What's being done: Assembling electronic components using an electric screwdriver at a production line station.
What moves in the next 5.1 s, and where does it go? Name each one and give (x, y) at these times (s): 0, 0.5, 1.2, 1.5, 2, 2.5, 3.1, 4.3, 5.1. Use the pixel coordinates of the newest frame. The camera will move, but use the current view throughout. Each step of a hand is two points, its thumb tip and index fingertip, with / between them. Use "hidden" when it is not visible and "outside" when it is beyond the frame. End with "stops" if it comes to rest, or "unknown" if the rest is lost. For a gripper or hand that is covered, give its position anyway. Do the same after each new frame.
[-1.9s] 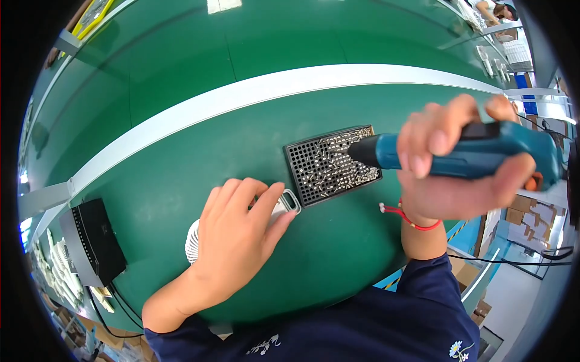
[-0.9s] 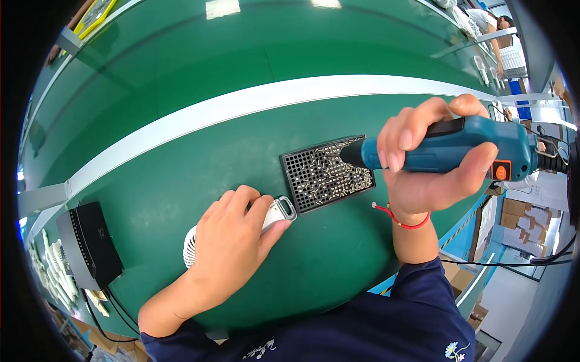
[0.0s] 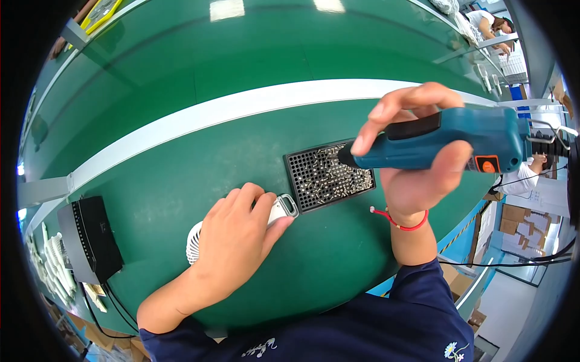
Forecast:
teal electric screwdriver: (433, 142) (431, 132) (435, 142) (433, 140) (449, 152) (431, 137) (430, 137) (439, 206) (433, 200)
right hand: (476, 150)/(414, 86) (442, 143)/(404, 72) (490, 167)/(437, 81) (486, 156)/(432, 76) (513, 187)/(464, 86) (491, 146)/(434, 75) (491, 148)/(435, 75) (529, 222)/(503, 140) (524, 201)/(481, 127)

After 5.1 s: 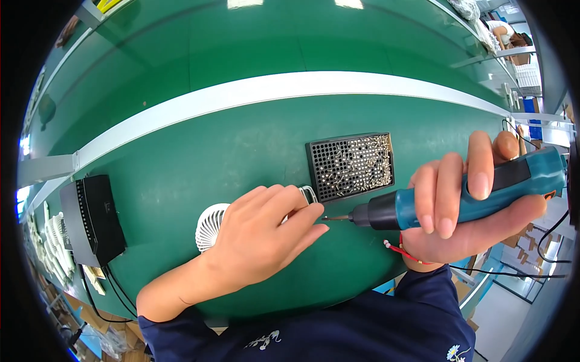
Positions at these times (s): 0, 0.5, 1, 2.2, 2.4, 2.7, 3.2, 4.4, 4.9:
teal electric screwdriver: (458, 199) (454, 193) (447, 199) (437, 224) (438, 222) (428, 207) (432, 237) (447, 232) (445, 234)
white handheld fan: (250, 217) (250, 216) (253, 216) (248, 216) (247, 217) (244, 219) (241, 222) (241, 255) (241, 257)
left hand: (317, 227)/(319, 209) (318, 225)/(314, 214) (311, 229)/(310, 224) (296, 211)/(298, 193) (297, 207)/(298, 189) (299, 210)/(297, 185) (291, 215)/(279, 199) (288, 221)/(288, 215) (282, 224)/(280, 221)
right hand: (538, 208)/(508, 132) (535, 200)/(499, 124) (530, 211)/(496, 132) (462, 305)/(460, 189) (460, 303)/(456, 181) (464, 295)/(434, 163) (451, 312)/(426, 168) (518, 262)/(503, 175) (516, 263)/(494, 175)

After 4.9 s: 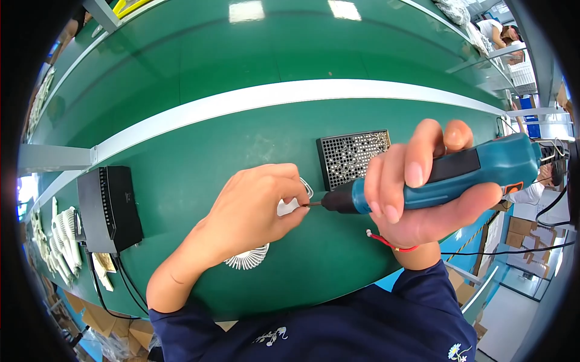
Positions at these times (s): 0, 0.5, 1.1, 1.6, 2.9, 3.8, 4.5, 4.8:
teal electric screwdriver: (433, 181) (437, 184) (440, 183) (450, 211) (441, 176) (413, 148) (422, 129) (418, 131)
white handheld fan: (267, 224) (268, 224) (267, 225) (262, 226) (268, 215) (349, 24) stops
left hand: (298, 207)/(296, 205) (301, 206)/(301, 201) (303, 215)/(305, 209) (301, 212)/(307, 206) (279, 224)/(292, 181) (257, 109)/(260, 84) (331, 179)/(335, 160) (330, 188)/(337, 161)
right hand: (503, 204)/(458, 127) (506, 205)/(465, 135) (512, 213)/(455, 135) (485, 281)/(451, 181) (476, 166)/(462, 150) (437, 130)/(423, 124) (442, 112)/(429, 103) (439, 112)/(425, 104)

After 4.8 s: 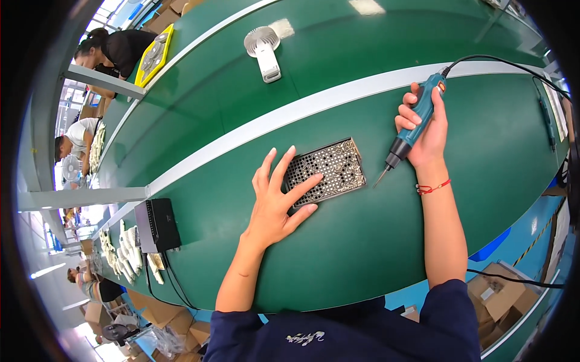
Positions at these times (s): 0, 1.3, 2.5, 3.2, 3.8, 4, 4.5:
teal electric screwdriver: (416, 122) (451, 109) (458, 91) (449, 100) (443, 100) hidden hidden
left hand: (313, 204)/(316, 176) (297, 171)/(295, 159) (301, 173)/(299, 165) (307, 187)/(307, 162) (313, 166)/(316, 153) (315, 158)/(316, 151) (302, 164)/(302, 158)
right hand: (437, 90)/(416, 86) (472, 97)/(448, 80) (462, 88)/(449, 77) (458, 90)/(445, 84) (454, 89)/(443, 86) unknown

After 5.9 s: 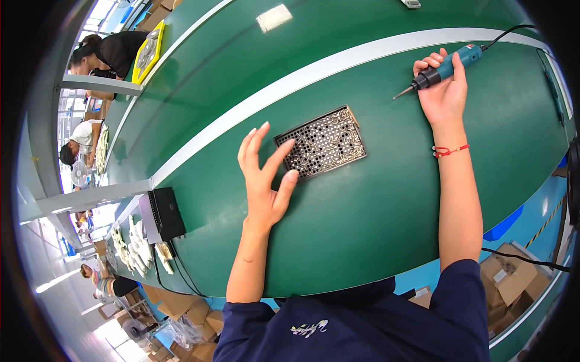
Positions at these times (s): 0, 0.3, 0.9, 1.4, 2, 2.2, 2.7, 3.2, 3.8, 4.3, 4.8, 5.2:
teal electric screwdriver: (444, 70) (444, 69) (446, 70) (443, 68) (444, 73) (442, 72) (442, 73) (454, 76) (455, 77) (443, 67) (446, 67) (448, 68)
left hand: (298, 170)/(294, 145) (290, 166)/(291, 146) (284, 173)/(293, 158) (275, 172)/(284, 163) (240, 158)/(242, 146) (239, 157)/(245, 147) (245, 158)/(254, 153) (242, 163)/(256, 163) (245, 162)/(260, 146) (291, 228)/(295, 209) (350, 305)/(351, 298) (343, 300)/(345, 293)
right hand: (453, 56)/(442, 53) (453, 56)/(441, 52) (455, 57)/(443, 53) (452, 55)/(441, 51) (457, 64)/(442, 58) (456, 64)/(439, 57) (456, 64)/(438, 57) (469, 68)/(449, 61) (461, 65)/(447, 58) (468, 65)/(447, 51) (462, 49)/(445, 47) (468, 57)/(442, 40)

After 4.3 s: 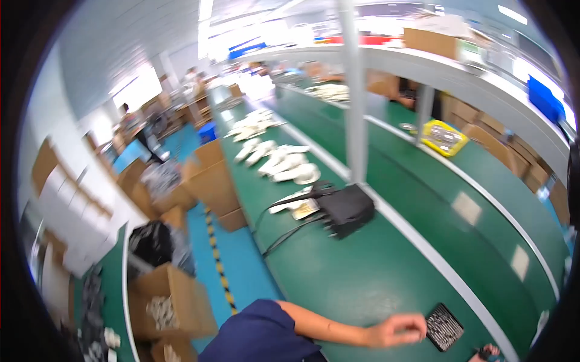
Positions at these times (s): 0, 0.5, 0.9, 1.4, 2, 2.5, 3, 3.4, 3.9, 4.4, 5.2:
left hand: (414, 339)/(422, 335) outside outside outside (440, 267)/(442, 256) (436, 274)/(438, 272) (436, 276)/(438, 276) (436, 277)/(437, 277) (435, 279)/(438, 277) (435, 279)/(438, 277) (431, 277)/(433, 276)

